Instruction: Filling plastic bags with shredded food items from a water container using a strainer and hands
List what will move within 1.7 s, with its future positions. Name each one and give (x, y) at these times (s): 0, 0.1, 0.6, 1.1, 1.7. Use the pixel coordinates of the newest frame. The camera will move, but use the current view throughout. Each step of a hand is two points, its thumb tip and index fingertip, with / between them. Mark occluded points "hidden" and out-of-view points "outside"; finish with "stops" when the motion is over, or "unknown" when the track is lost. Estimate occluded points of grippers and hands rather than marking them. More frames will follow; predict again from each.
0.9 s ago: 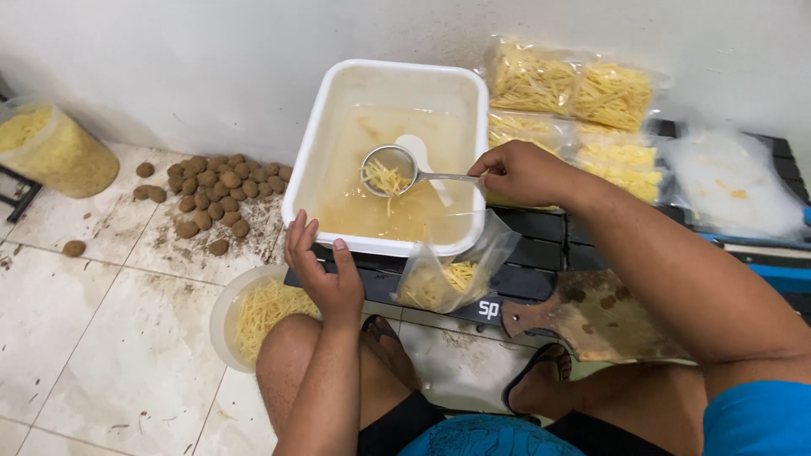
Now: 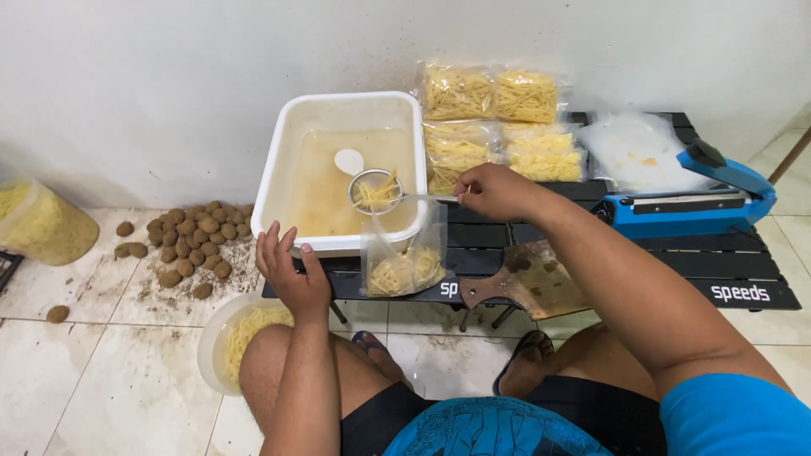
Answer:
right hand: (462, 195)/(458, 198) (463, 195)/(460, 198) (472, 195)/(472, 198) stops

